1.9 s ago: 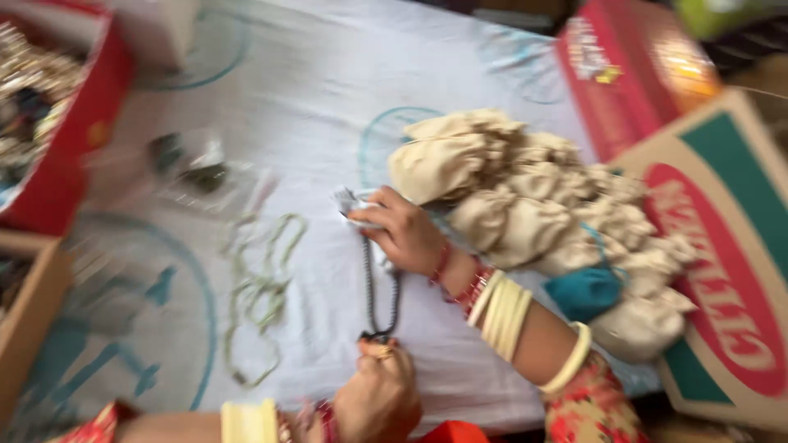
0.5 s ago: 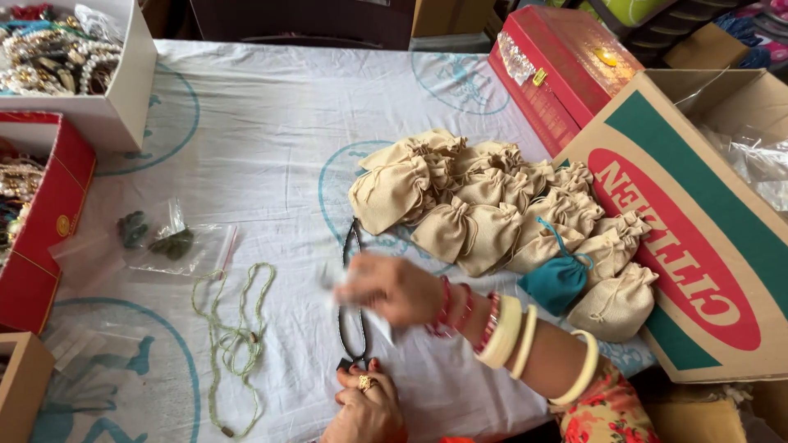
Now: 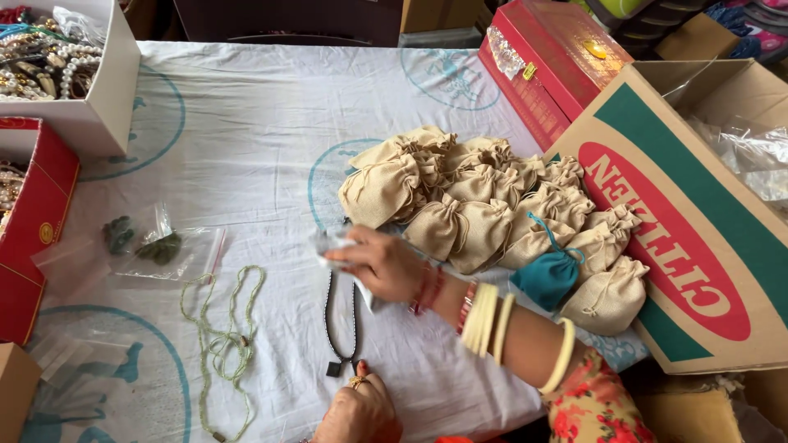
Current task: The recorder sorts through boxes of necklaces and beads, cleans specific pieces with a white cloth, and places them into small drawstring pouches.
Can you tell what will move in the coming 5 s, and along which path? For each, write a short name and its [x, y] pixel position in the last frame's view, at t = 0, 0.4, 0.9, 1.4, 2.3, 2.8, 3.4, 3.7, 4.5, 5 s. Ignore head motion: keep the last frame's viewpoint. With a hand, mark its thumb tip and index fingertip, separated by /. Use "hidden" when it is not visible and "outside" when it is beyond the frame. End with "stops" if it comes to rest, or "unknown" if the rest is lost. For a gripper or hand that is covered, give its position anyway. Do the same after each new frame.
black beaded necklace: [351, 324] [349, 325] [347, 326] [342, 324] [307, 264] [342, 310] [342, 311] [349, 326] [346, 314] [345, 314]
white cleaning cloth: [337, 250] [321, 266] [378, 239] [373, 241] [375, 237] [320, 251] [323, 251] [321, 283] [322, 254] [337, 258]
right hand: [340, 274]/[322, 269] [338, 289]/[305, 288] [373, 226]/[370, 217] [370, 226]/[368, 213] [375, 224]/[371, 211] [339, 261]/[310, 251] [340, 261]/[316, 256] [340, 288]/[319, 284] [325, 272]/[319, 261] [339, 258]/[337, 251]

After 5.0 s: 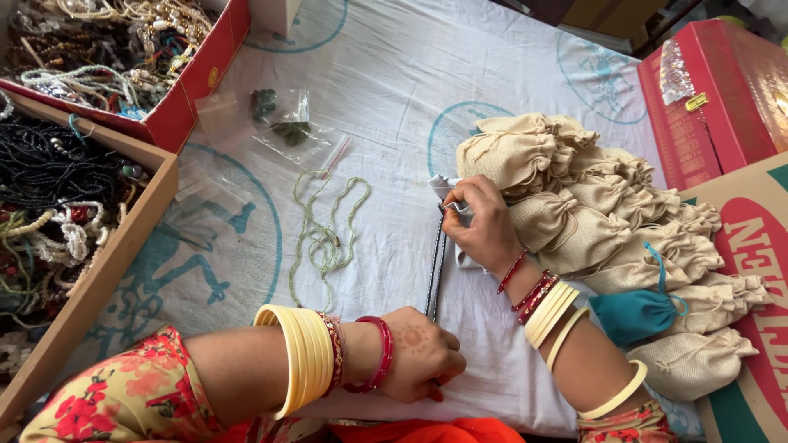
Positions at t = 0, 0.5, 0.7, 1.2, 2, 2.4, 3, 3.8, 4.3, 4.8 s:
black beaded necklace: [437, 265] [460, 275] [497, 188] [505, 123] [438, 232] [439, 241] [446, 236] [431, 244] [423, 227] [428, 211]
white cleaning cloth: [452, 209] [491, 231] [511, 250] [528, 238] [490, 182] [459, 165] [488, 187] [553, 258] stops
left hand: [437, 401]/[433, 381] [456, 308]/[443, 289] [513, 123]/[477, 117] [491, 91]/[482, 66] [432, 330]/[433, 315] [421, 336]/[416, 320] [418, 333]/[417, 315] [416, 259]/[398, 250] [398, 227]/[389, 219] [396, 218]/[387, 214]
right hand: [449, 210]/[452, 203] [454, 217]/[450, 196] [459, 212]/[448, 189] [462, 215]/[451, 192] [496, 206]/[481, 201] [459, 199]/[442, 184] [483, 184]/[474, 163] [447, 235]/[437, 218] [441, 241]/[442, 224] [450, 220]/[450, 206]

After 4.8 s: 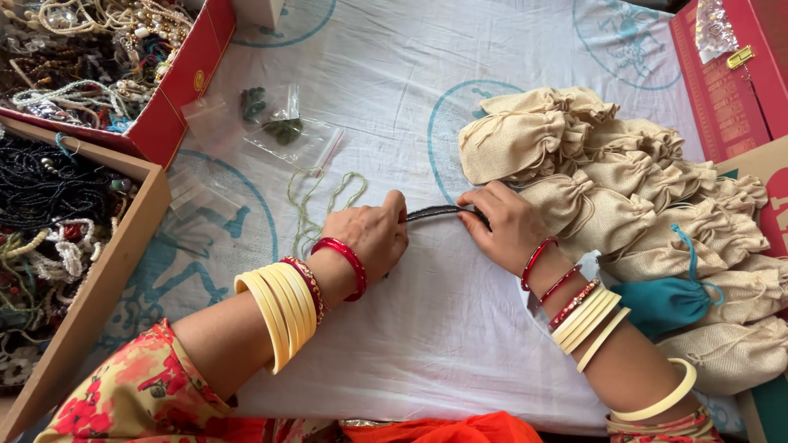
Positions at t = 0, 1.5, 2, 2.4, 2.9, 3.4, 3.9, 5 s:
black beaded necklace: [436, 212] [446, 228] [448, 236] [445, 233] [461, 233] [475, 239] [442, 275] [462, 258]
left hand: [401, 222]/[393, 217] [421, 251]/[414, 233] [418, 245]/[401, 240] [426, 237]/[415, 232] [450, 262]/[431, 264] [451, 258]/[432, 254] [440, 254]/[436, 231] [222, 210]/[227, 208]
right hand: [460, 220]/[461, 204] [452, 233]/[443, 206] [464, 235]/[461, 219] [450, 249]/[429, 223] [476, 201]/[460, 205] [482, 201]/[472, 202] [445, 235]/[424, 238] [459, 215]/[458, 246]

